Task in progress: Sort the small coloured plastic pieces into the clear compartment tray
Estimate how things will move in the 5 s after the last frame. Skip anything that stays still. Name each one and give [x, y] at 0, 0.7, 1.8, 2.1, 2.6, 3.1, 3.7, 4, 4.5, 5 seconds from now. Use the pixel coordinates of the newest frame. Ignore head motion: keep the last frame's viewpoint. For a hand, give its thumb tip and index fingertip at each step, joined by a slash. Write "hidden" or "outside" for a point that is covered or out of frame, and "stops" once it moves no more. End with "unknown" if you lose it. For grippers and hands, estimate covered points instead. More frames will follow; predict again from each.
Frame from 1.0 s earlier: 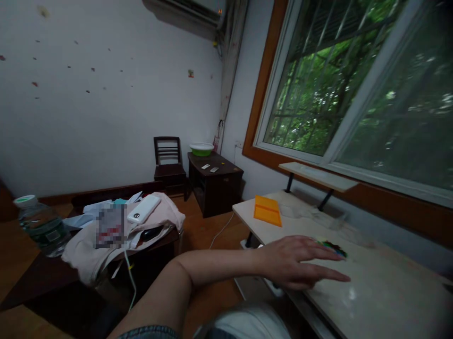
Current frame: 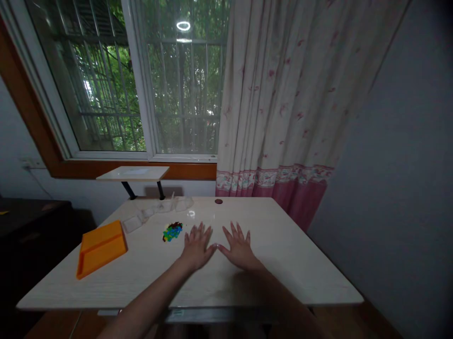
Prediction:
orange hinged plastic case: [102, 247] [102, 247] [102, 247] [102, 247] [102, 247] [102, 242] [99, 240] [131, 219] [211, 209] [247, 211]

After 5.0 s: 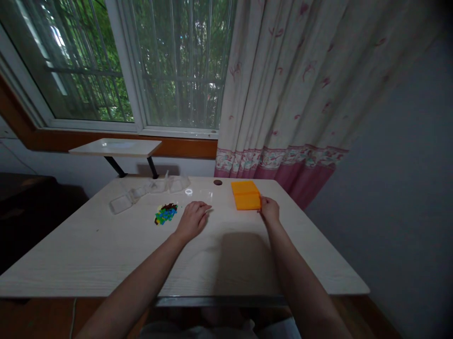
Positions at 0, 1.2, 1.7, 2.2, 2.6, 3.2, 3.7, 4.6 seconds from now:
clear hinged plastic box: [179, 184] [179, 184] [180, 184] [203, 190] [220, 191] [221, 193] stops
left hand: [205, 215]/[210, 209] [194, 208]/[193, 198] [181, 194]/[181, 191] [211, 203]/[214, 198] [226, 209]/[230, 198] [221, 213]/[219, 202] [221, 213]/[221, 199] [159, 196]/[157, 190]
right hand: [261, 195]/[257, 200] [243, 201]/[243, 199] [235, 204]/[235, 201] [236, 205]/[234, 201] [236, 207]/[235, 196] [236, 206]/[235, 197] [234, 208]/[232, 202] [235, 207]/[232, 202]

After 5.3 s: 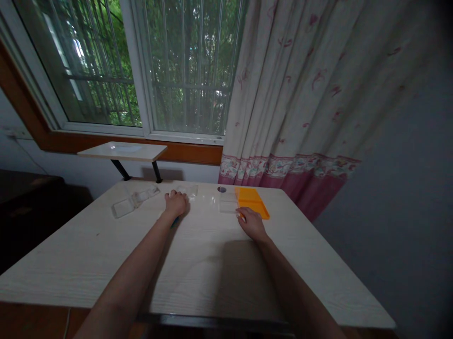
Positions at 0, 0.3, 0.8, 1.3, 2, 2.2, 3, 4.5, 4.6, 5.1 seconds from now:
clear hinged plastic box: [185, 192] [202, 194] [207, 200] [206, 200] [208, 202] [210, 203] stops
clear hinged plastic box: [125, 206] [125, 206] [125, 206] [125, 206] [125, 206] [125, 206] [125, 206] [171, 190] [182, 193] [192, 201]
left hand: [186, 200]/[186, 200] [204, 207]/[205, 201] [200, 210]/[203, 200] [206, 215]/[211, 203] [206, 214]/[209, 207] [208, 216]/[212, 208] [206, 212]/[213, 205] [177, 202]/[177, 203] [185, 201]/[185, 202] [198, 206]/[197, 210]

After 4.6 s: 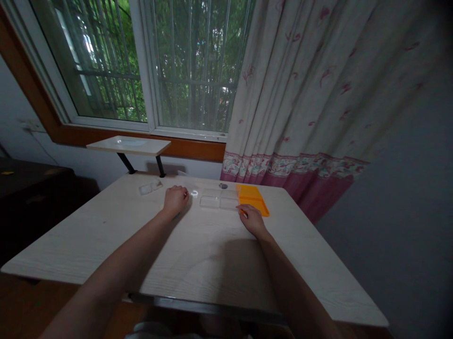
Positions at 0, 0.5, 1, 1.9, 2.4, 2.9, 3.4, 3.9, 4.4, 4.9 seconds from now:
clear hinged plastic box: [184, 187] [193, 195] stops
small clear hinged plastic box: [149, 187] [149, 187] [149, 187] [150, 186] [163, 187] [175, 188] [179, 190] stops
left hand: [186, 195]/[186, 197] [198, 201]/[197, 204] [203, 204]/[202, 204] [162, 187]/[160, 182] unknown

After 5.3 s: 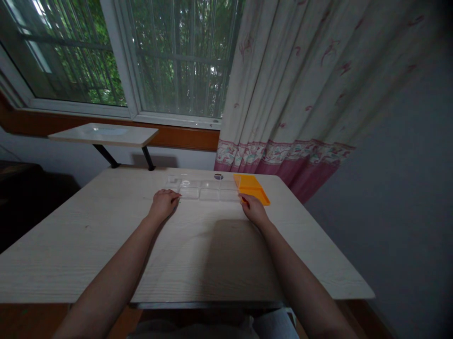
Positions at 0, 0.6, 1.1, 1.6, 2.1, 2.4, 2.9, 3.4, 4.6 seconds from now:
pile of small coloured plastic pieces: hidden [163, 209] [168, 208] [169, 206] [171, 208] [173, 209] [178, 211] [198, 224] [205, 224]
left hand: [178, 199]/[181, 197] [155, 200]/[156, 198] [171, 213]/[169, 202] [175, 208]/[174, 199] [177, 214]/[178, 201] [179, 216]/[180, 202] [185, 217]/[188, 203] [203, 229]/[209, 214] [186, 198]/[191, 196]

